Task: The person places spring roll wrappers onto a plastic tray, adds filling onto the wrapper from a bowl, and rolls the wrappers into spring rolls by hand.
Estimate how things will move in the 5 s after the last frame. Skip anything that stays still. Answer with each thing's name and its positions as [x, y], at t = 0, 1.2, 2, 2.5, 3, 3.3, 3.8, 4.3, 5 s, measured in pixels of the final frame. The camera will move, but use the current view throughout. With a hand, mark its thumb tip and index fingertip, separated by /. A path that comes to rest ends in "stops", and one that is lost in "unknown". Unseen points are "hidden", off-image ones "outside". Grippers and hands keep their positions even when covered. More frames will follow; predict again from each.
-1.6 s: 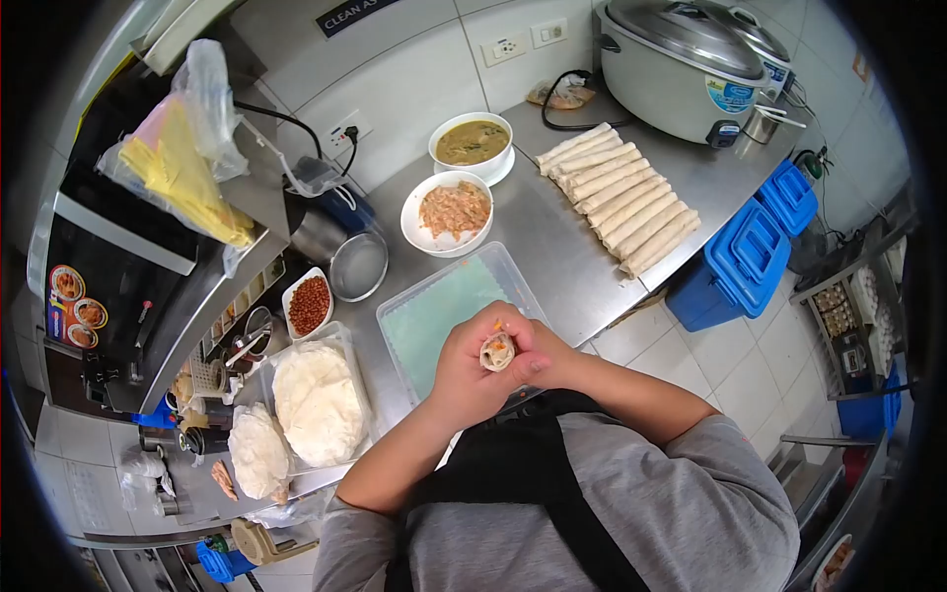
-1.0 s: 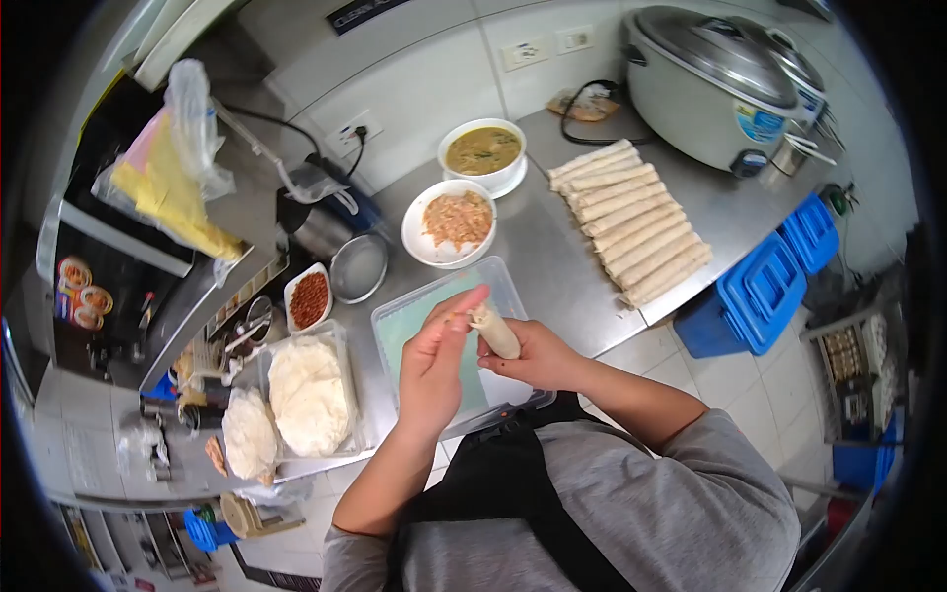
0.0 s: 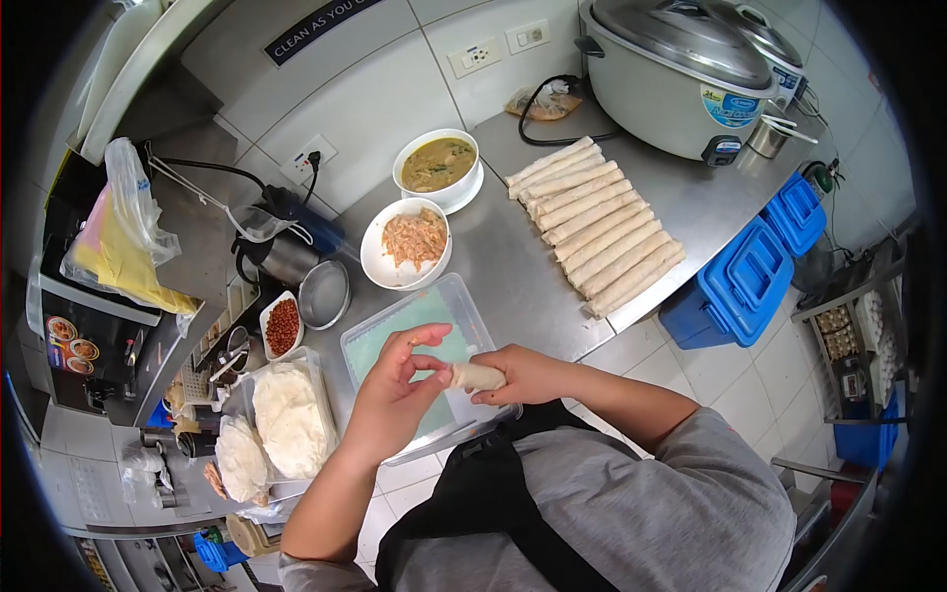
rolled spring roll: [478, 377] [555, 176] [557, 168] stops
thin round spring roll wrapper: hidden [286, 401] [251, 397] [366, 393] [386, 390] [388, 381] stops
left hand: [448, 382]/[448, 332] [309, 433]/[298, 418] [239, 403]/[233, 400] [324, 371]/[323, 365] [375, 411]/[369, 394] [374, 400]/[363, 378] [364, 392]/[355, 369] stops
right hand: [478, 404]/[473, 388] [549, 185]/[552, 180] [442, 394]/[431, 362] [433, 359]/[438, 336] [448, 389]/[441, 372] [396, 337]/[382, 314] [299, 296]/[311, 302] [398, 360]/[410, 323] [401, 381]/[412, 345]

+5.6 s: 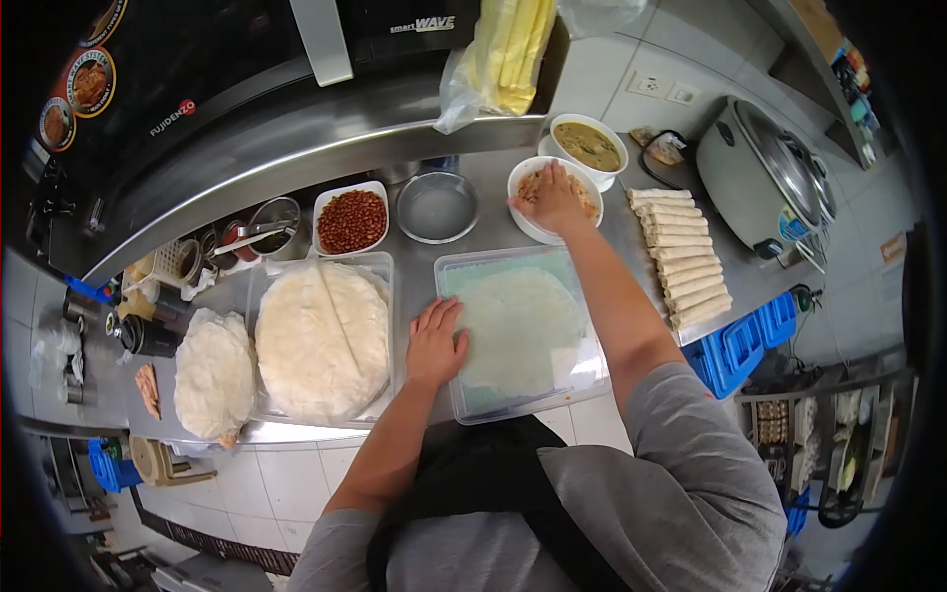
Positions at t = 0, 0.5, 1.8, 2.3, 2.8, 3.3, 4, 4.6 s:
portion of orange meat filling: hidden hidden [509, 370] [498, 361] [493, 357] [499, 357] [514, 363] [520, 361]
left hand: [463, 333]/[459, 306] [463, 330]/[460, 306] [497, 366]/[500, 341] [483, 359]/[486, 339] [478, 361]/[480, 338] [483, 352]/[482, 334] [497, 362]/[506, 338] [509, 363]/[513, 330]
right hand: [507, 203]/[547, 160] [506, 215]/[528, 210] [504, 364]/[508, 348] [495, 361]/[497, 349] [489, 367]/[490, 346] [496, 360]/[501, 340] [516, 356]/[518, 343] [512, 370]/[517, 341]

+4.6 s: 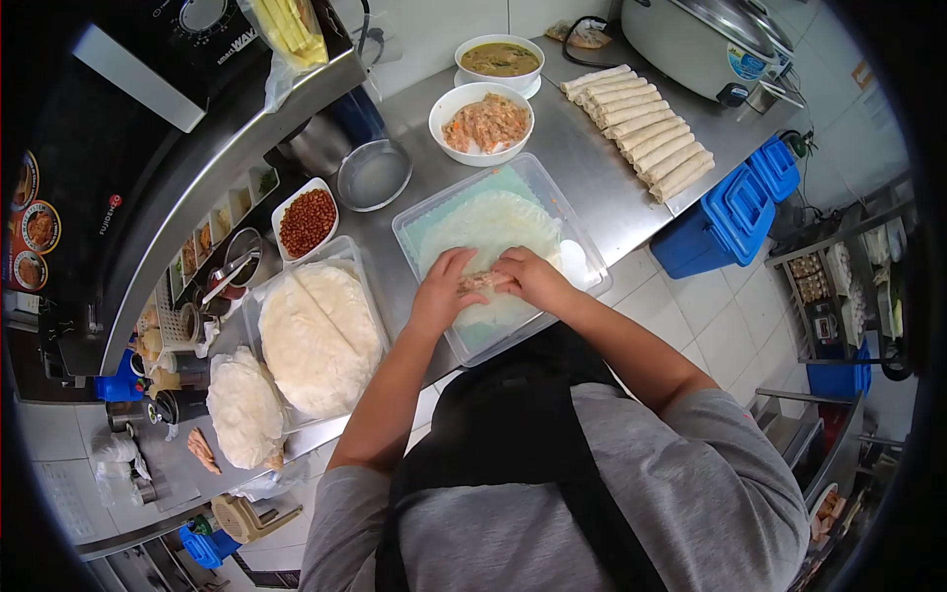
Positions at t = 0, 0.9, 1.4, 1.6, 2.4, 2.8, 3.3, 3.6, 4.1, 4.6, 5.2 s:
portion of orange meat filling: [481, 281] [489, 267] [489, 267] [494, 277] [498, 280] [514, 275] [507, 276] [497, 278] stops
left hand: [488, 290]/[478, 256] [436, 330]/[415, 288] [478, 288]/[479, 262] [509, 285]/[508, 272] [522, 284]/[521, 269] [520, 289]/[516, 271] [505, 290]/[500, 263] [496, 292]/[493, 272] [467, 297]/[463, 280] [453, 300]/[446, 277] [446, 294]/[438, 276]
right hand: [499, 297]/[492, 267] [479, 176]/[483, 155] [520, 254]/[514, 250] [518, 283]/[514, 273] [530, 284]/[529, 266] [527, 290]/[517, 265] [514, 286]/[511, 267] [506, 288]/[500, 271] [519, 288]/[516, 274] [534, 292]/[533, 265] [496, 195]/[495, 151]

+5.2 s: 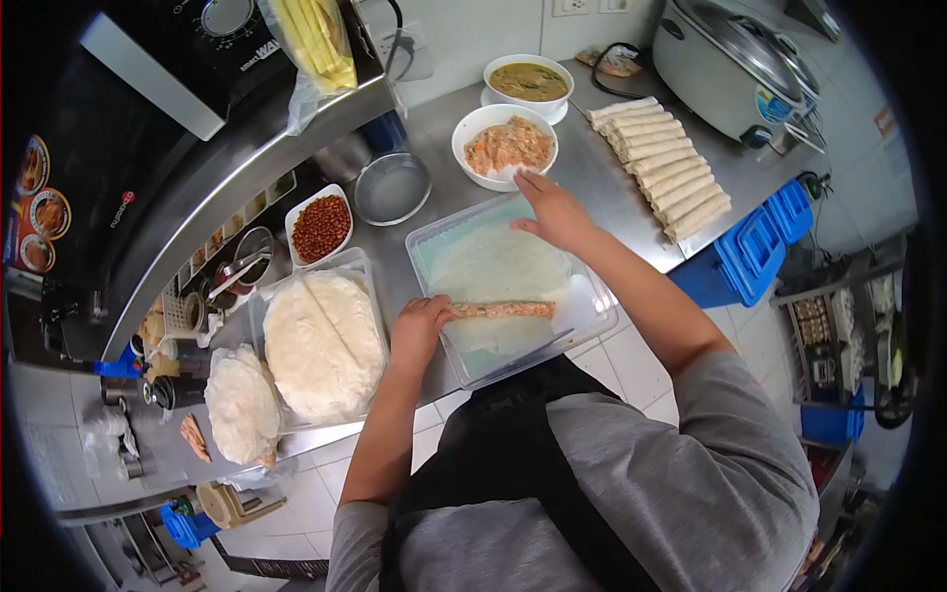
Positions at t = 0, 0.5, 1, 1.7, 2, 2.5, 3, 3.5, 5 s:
left hand: [453, 318]/[447, 300] [434, 328]/[434, 299] [450, 333]/[449, 312] [463, 350]/[460, 334] [436, 319]/[429, 303] [451, 268]/[433, 243] [538, 355]/[537, 343] [540, 337]/[536, 330] [543, 328]/[535, 286]
right hand: [512, 225]/[517, 179] [481, 200]/[488, 182] [480, 197]/[487, 177] [483, 189]/[486, 175] [567, 279]/[570, 263] [557, 271]/[567, 262] [556, 293]/[564, 286] [549, 287]/[558, 269] [535, 190]/[532, 177]

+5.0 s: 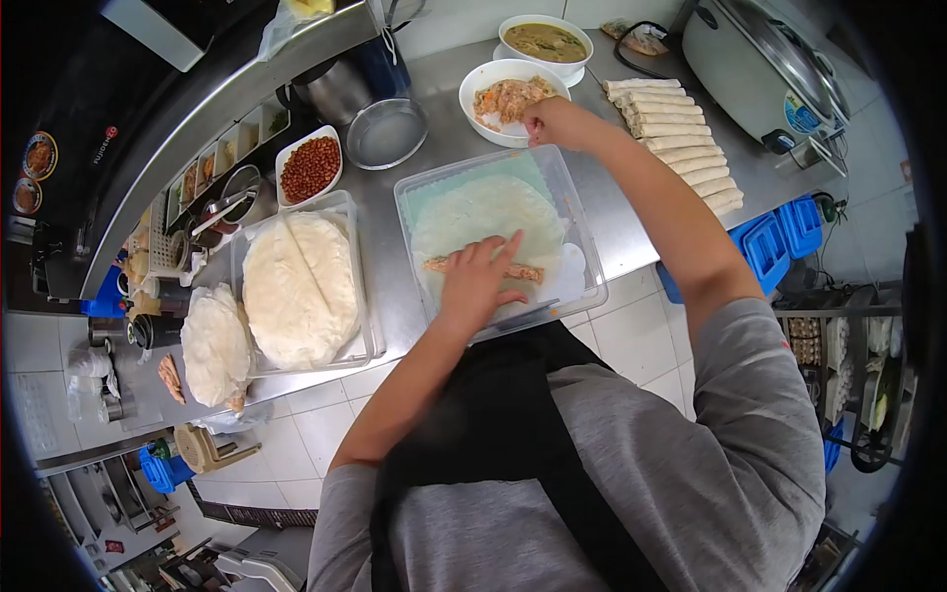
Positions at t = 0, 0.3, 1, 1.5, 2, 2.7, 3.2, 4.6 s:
portion of orange meat filling: [500, 269] [500, 269] [507, 271] [480, 270] stops
left hand: [525, 294]/[523, 248] [456, 289]/[449, 261] [507, 285]/[508, 257] [422, 252]/[411, 243] [526, 252]/[536, 243] [534, 253]/[537, 248] [403, 252]/[405, 242] [429, 284]/[427, 275]
right hand: [536, 149]/[535, 135] [527, 249]/[514, 241] [536, 276]/[537, 262] [544, 265]/[557, 255] [543, 269]/[546, 252] [530, 286]/[536, 272] [509, 257]/[511, 241] [445, 242]/[436, 248]

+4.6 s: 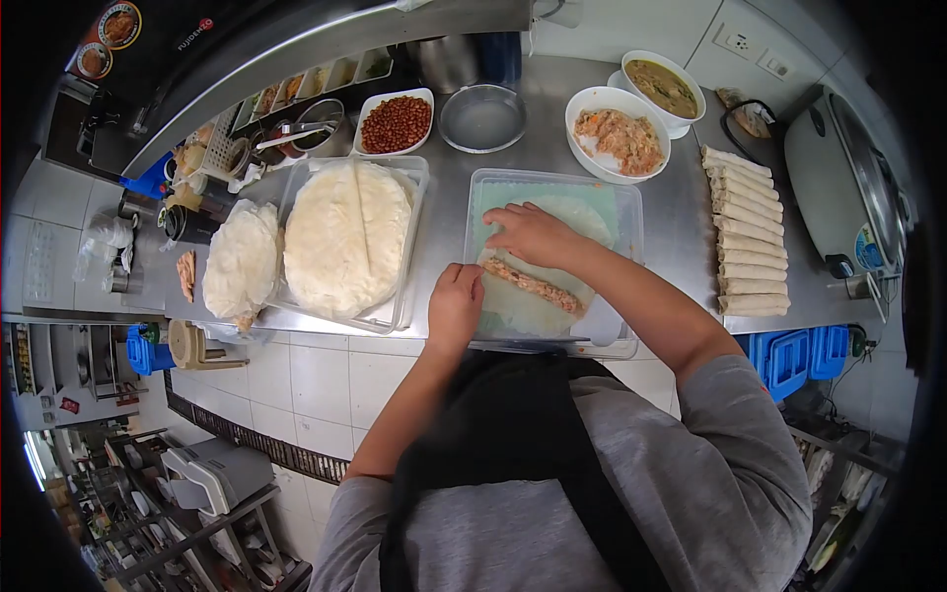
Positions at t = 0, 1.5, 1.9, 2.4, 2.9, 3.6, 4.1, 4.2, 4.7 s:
thin round spring roll wrapper: [545, 266] [545, 263] [544, 265] [547, 257] [558, 246] [566, 246] [559, 246] [559, 238] [558, 255]
left hand: [476, 281]/[478, 271] [463, 292]/[469, 285] [473, 295]/[475, 288] [486, 298]/[489, 287] [508, 237]/[509, 233] [525, 277]/[549, 262] [543, 304]/[559, 287] [546, 300]/[560, 284] [548, 314]/[560, 301]
right hand: [506, 246]/[495, 248] [566, 328]/[561, 311] [555, 344]/[558, 329] [574, 306]/[578, 300] [585, 287]/[587, 284] [546, 285]/[549, 276] [560, 257]/[571, 253] [564, 272]/[576, 273] [585, 274]/[583, 257]

